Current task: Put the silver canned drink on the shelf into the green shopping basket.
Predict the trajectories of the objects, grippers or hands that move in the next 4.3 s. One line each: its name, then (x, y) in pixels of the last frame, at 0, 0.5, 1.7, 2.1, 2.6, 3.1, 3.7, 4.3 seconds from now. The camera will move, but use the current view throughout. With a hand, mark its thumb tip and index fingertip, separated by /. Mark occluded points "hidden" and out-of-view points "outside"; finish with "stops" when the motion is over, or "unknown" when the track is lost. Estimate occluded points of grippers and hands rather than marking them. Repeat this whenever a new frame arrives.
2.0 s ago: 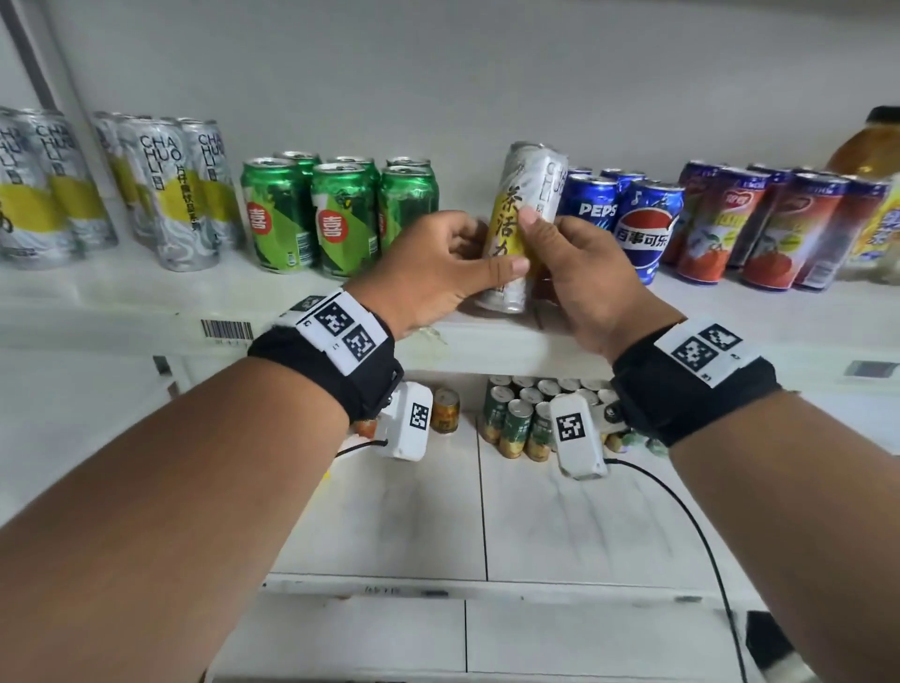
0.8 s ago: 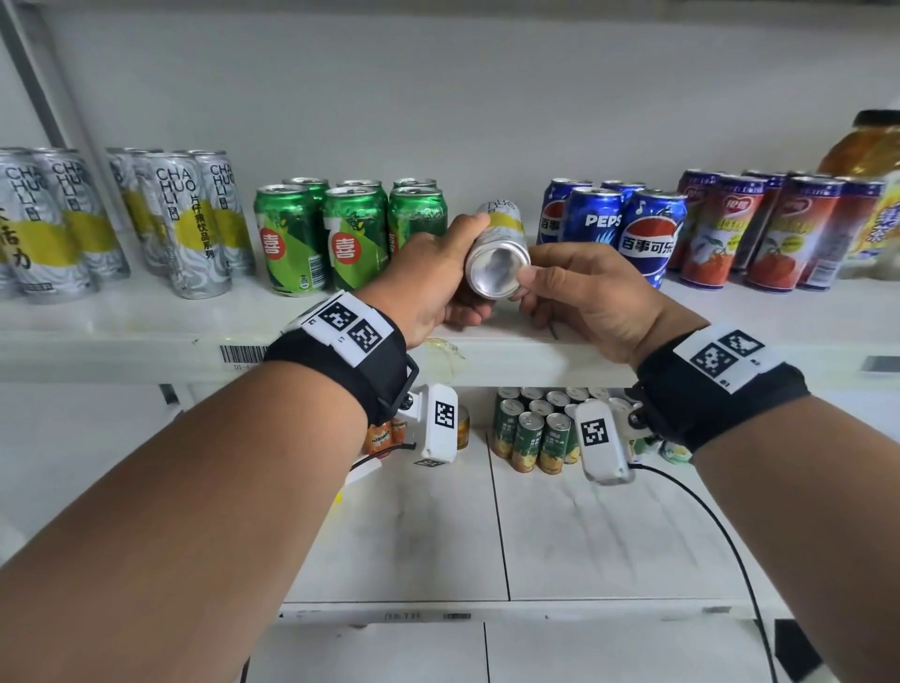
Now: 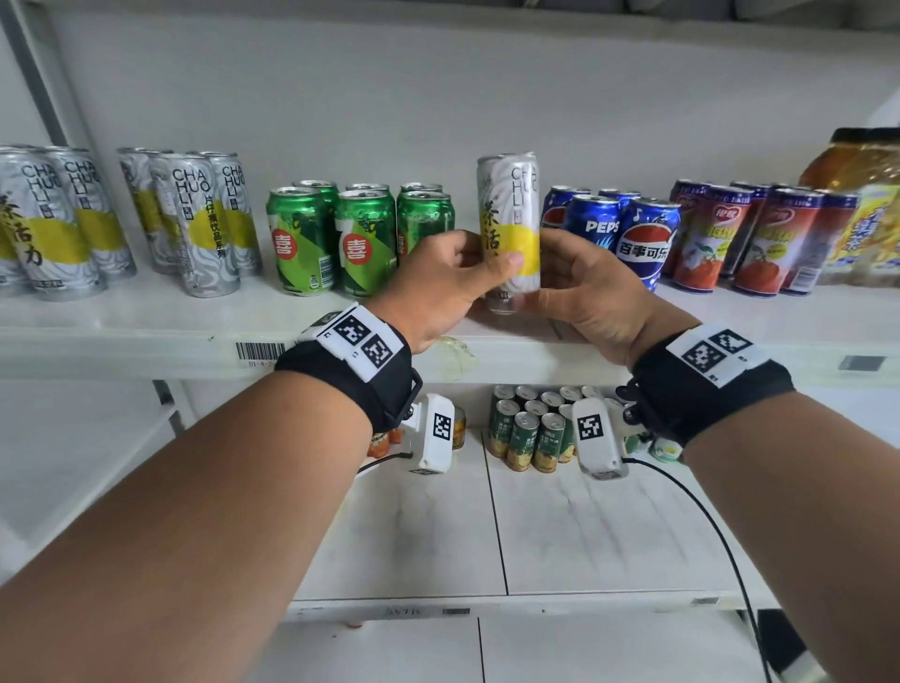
silver can with yellow band: (509, 232) (521, 254) (523, 244) (636, 218) (834, 240) (894, 264) hidden hidden
left hand: (515, 262)/(503, 259) (517, 300)/(514, 253) (531, 250)/(514, 259) (625, 253)/(604, 228) (768, 255)/(742, 246) (749, 223)/(735, 210) (287, 177)/(275, 168) (34, 174)/(40, 159)
right hand: (510, 307)/(510, 248) (516, 285)/(519, 251) (542, 272)/(531, 273) (601, 185)/(624, 149) (773, 191)/(778, 162) (787, 202)/(779, 178) (345, 187)/(327, 152) (82, 157)/(107, 136)

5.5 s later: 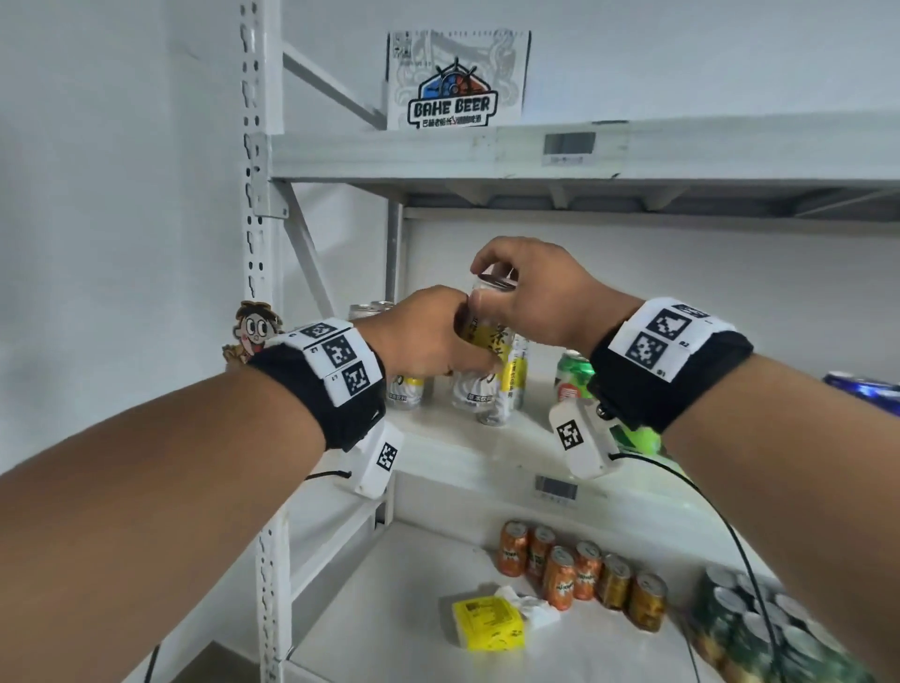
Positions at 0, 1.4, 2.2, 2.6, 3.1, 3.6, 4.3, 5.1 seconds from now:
silver can with yellow band: (481, 345) (686, 421) (692, 416) (694, 427) (716, 426) (699, 426) (693, 429) (702, 419)
left hand: (497, 363)/(479, 346) (699, 467)/(683, 432) (694, 472)/(679, 418) (689, 482)/(672, 416) (696, 471)/(686, 438) (719, 483)/(700, 445) (701, 446)/(692, 445) (708, 479)/(679, 418)
right hand: (469, 295)/(473, 272) (695, 443)/(689, 435) (702, 451)/(689, 422) (702, 464)/(693, 428) (748, 407)/(704, 420) (713, 443)/(700, 412) (707, 432)/(693, 449) (716, 435)/(710, 424)

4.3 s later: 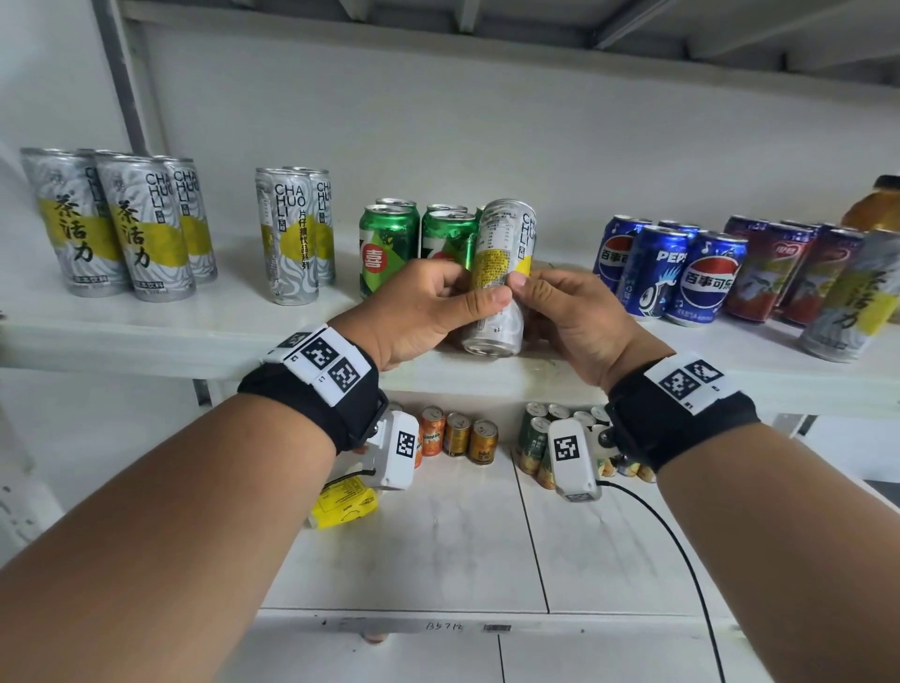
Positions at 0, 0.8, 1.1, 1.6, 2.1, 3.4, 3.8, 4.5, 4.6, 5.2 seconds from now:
silver can with yellow band: (499, 277) (508, 267) (507, 274) (509, 272) (512, 272) (501, 266) (438, 239) (228, 219) (206, 212) (233, 226)
left hand: (499, 290)/(496, 293) (508, 323)/(486, 267) (510, 327)/(487, 274) (518, 327)/(499, 289) (522, 333)/(498, 289) (503, 328)/(476, 270) (459, 260)/(433, 223) (158, 189)/(168, 161) (135, 175)/(140, 145) (140, 182)/(147, 160)
right hand: (503, 272)/(499, 297) (511, 274)/(514, 269) (530, 256)/(505, 267) (520, 268)/(506, 275) (507, 279)/(498, 266) (480, 260)/(492, 236) (409, 205)/(433, 169) (164, 143)/(180, 123) (145, 139)/(166, 118) (183, 168)/(200, 157)

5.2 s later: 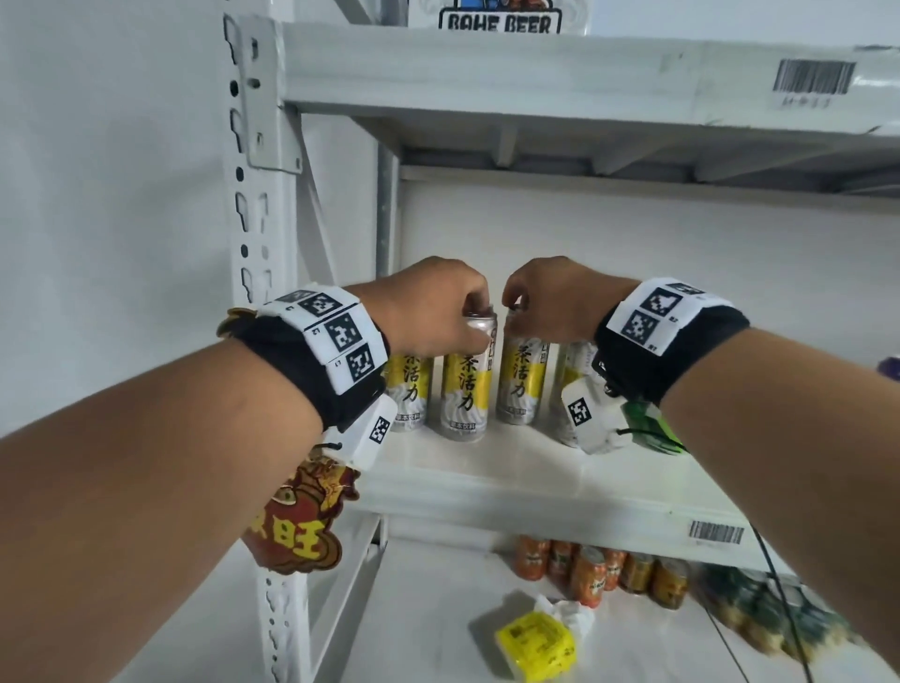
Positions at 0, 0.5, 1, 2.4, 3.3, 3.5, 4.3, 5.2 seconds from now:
silver can with yellow band: (571, 387) (571, 387) (597, 389) outside outside outside outside outside
left hand: (488, 337)/(485, 315) (529, 322)/(524, 297) (600, 357)/(593, 334) outside outside outside outside outside
right hand: (508, 320)/(509, 306) (528, 316)/(541, 297) (603, 361)/(602, 326) outside outside outside outside outside

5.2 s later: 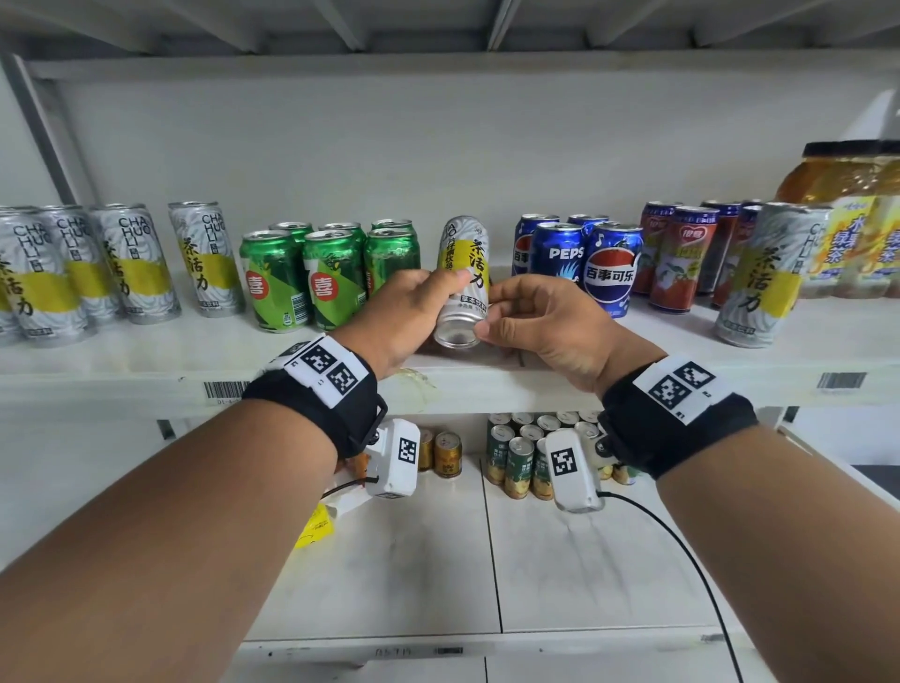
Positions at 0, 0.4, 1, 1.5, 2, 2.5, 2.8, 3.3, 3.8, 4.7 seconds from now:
silver can with yellow band: (771, 275) (771, 275) (771, 275) (771, 275) (771, 275) (771, 275) (785, 276) outside outside outside
silver can with yellow band: (461, 282) (479, 272) (484, 278) (476, 271) (496, 282) (674, 268) (723, 284) outside outside outside
left hand: (468, 270)/(470, 304) (495, 316)/(469, 267) (494, 331)/(473, 270) (498, 310)/(472, 273) (522, 263)/(522, 213) (718, 229)/(704, 209) (770, 226)/(758, 219) outside outside outside
right hand: (479, 333)/(479, 306) (483, 295)/(473, 287) (492, 292)/(480, 271) (467, 244)/(481, 238) (510, 217)/(536, 200) (759, 187)/(756, 176) (766, 231)/(772, 207) outside outside outside

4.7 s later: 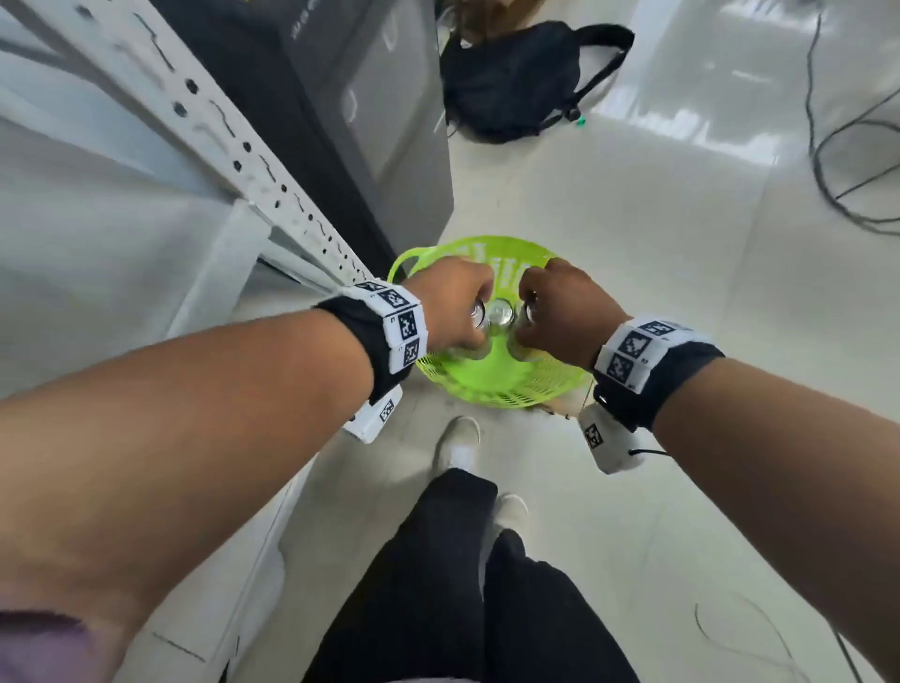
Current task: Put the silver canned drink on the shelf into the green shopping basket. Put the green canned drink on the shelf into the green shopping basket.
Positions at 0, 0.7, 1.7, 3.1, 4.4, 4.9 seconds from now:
silver can with yellow band: (477, 318) (488, 358) hidden hidden hidden hidden
left hand: (481, 340)/(477, 305) (485, 352)/(474, 336) unknown
right hand: (522, 334)/(528, 307) (522, 353)/(522, 335) unknown

